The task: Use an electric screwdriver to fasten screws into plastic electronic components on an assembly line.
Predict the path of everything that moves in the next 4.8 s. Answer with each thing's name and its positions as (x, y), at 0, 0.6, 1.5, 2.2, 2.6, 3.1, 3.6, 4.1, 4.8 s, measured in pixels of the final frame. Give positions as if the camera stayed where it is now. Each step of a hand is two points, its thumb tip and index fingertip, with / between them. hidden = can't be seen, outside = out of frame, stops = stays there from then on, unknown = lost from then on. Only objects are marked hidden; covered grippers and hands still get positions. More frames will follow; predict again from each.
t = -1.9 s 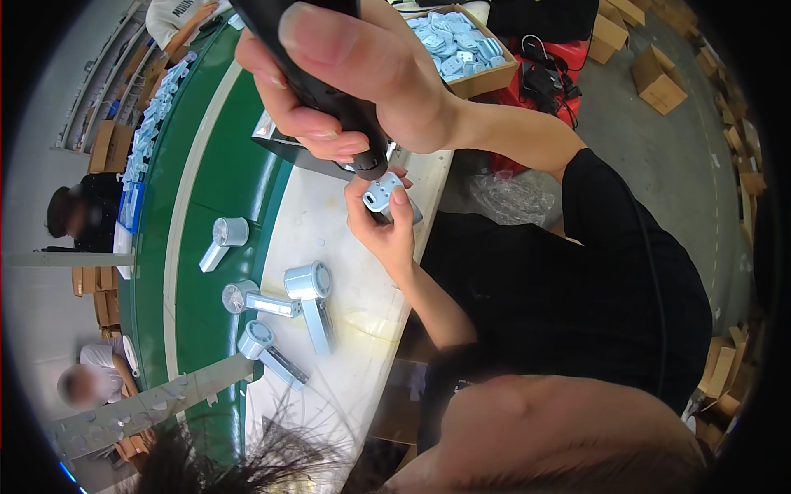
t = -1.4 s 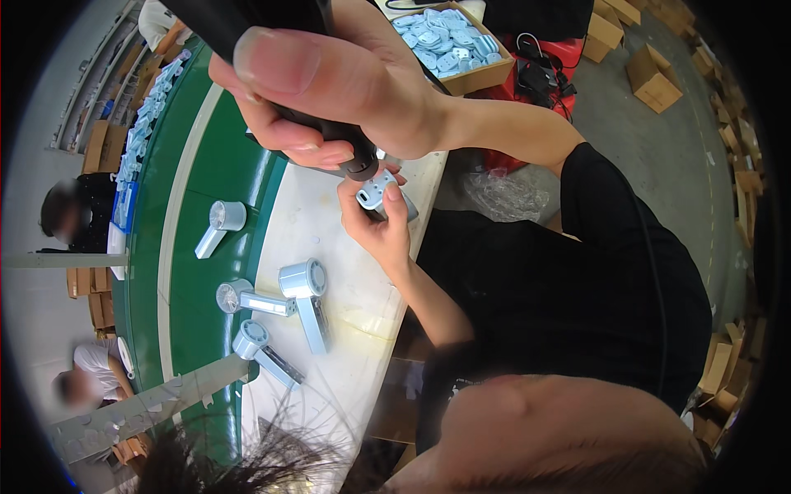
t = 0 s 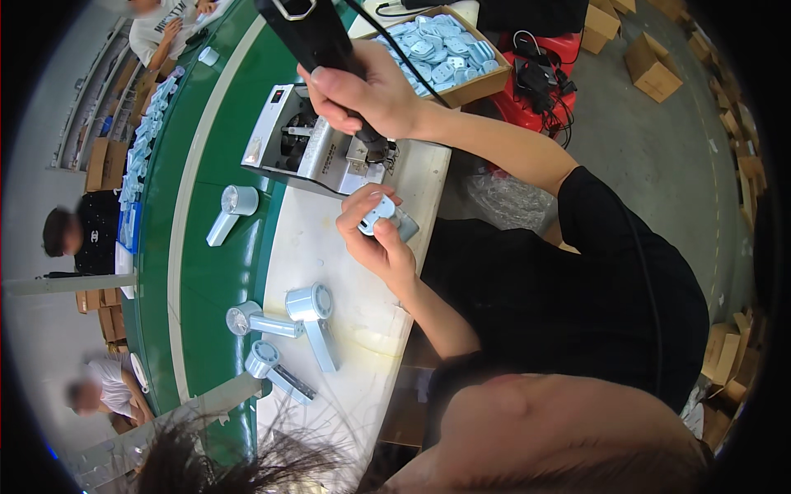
black electric screwdriver: (328, 56) (342, 66) (327, 143) (329, 139) (313, 129) (246, 171) (195, 96) (401, 118) (357, 164)
light blue handheld fan: (388, 220) (385, 224) (377, 234) (380, 234) (378, 228) (380, 237) (385, 235) (254, 249) (236, 182)
light blue handheld fan: (232, 210) (232, 210) (232, 210) (232, 210) (232, 210) (232, 210) (232, 210) (232, 210) (268, 96)
left hand: (386, 220)/(374, 196) (382, 219)/(368, 195) (388, 208)/(365, 193) (392, 211)/(370, 194) (391, 204)/(372, 193) (398, 216)/(371, 200) (388, 222)/(357, 210) (258, 249)/(243, 246) (256, 129)/(243, 117)
right hand: (311, 82)/(310, 93) outside/(307, 92) (348, 83)/(243, 152) outside/(261, 127) (326, 12)/(257, 127) (216, 200)/(266, 206) (228, 215)/(297, 213) (418, 168)/(403, 159) (368, 202)/(363, 152)

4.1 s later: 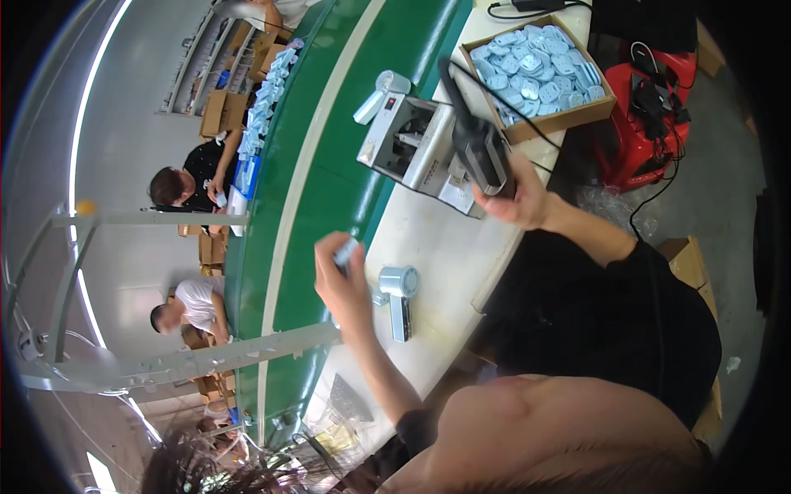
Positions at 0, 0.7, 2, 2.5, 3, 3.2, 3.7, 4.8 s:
black electric screwdriver: (484, 154) (447, 186) (481, 90) (483, 82) (470, 217) (468, 275) (484, 157) (440, 119)
light blue handheld fan: (346, 256) (337, 203) stops
light blue handheld fan: (381, 94) (379, 88) (464, 249) (463, 240) (487, 249) (454, 237) (463, 243) (467, 242)
left hand: (356, 240)/(344, 236) (371, 114)/(357, 101) (472, 229)/(445, 216) (466, 234)/(451, 214) (461, 247)/(443, 214) (466, 224)/(439, 208) (457, 240)/(447, 211) (465, 247)/(451, 218)
right hand: (489, 209)/(485, 190) (452, 220)/(453, 175) (522, 99)/(508, 85) (515, 104)/(509, 80) (488, 222)/(450, 201) (499, 244)/(448, 246) (461, 194)/(446, 163) (444, 125)/(429, 154)

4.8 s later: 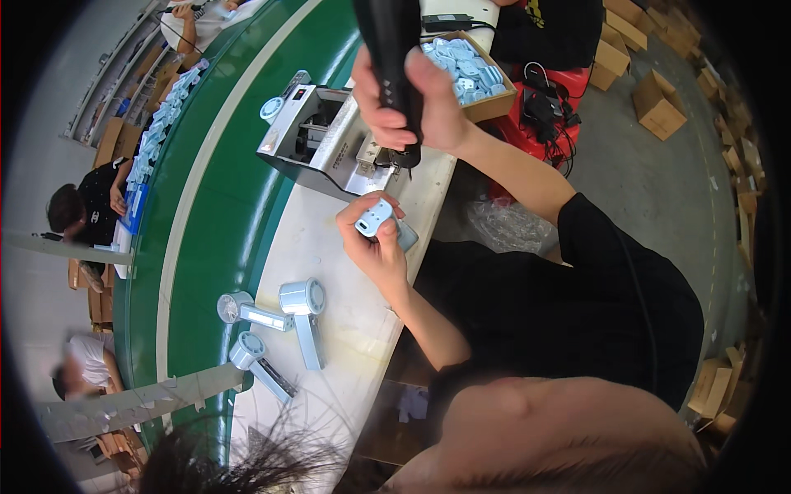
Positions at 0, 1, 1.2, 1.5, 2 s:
black electric screwdriver: (393, 56) (280, 131) (277, 125) (372, 100) (359, 68)
right hand: (402, 54)/(368, 100) (260, 113)/(279, 173) (259, 124)/(282, 183) (410, 54)/(339, 140) (356, 86)/(343, 108)

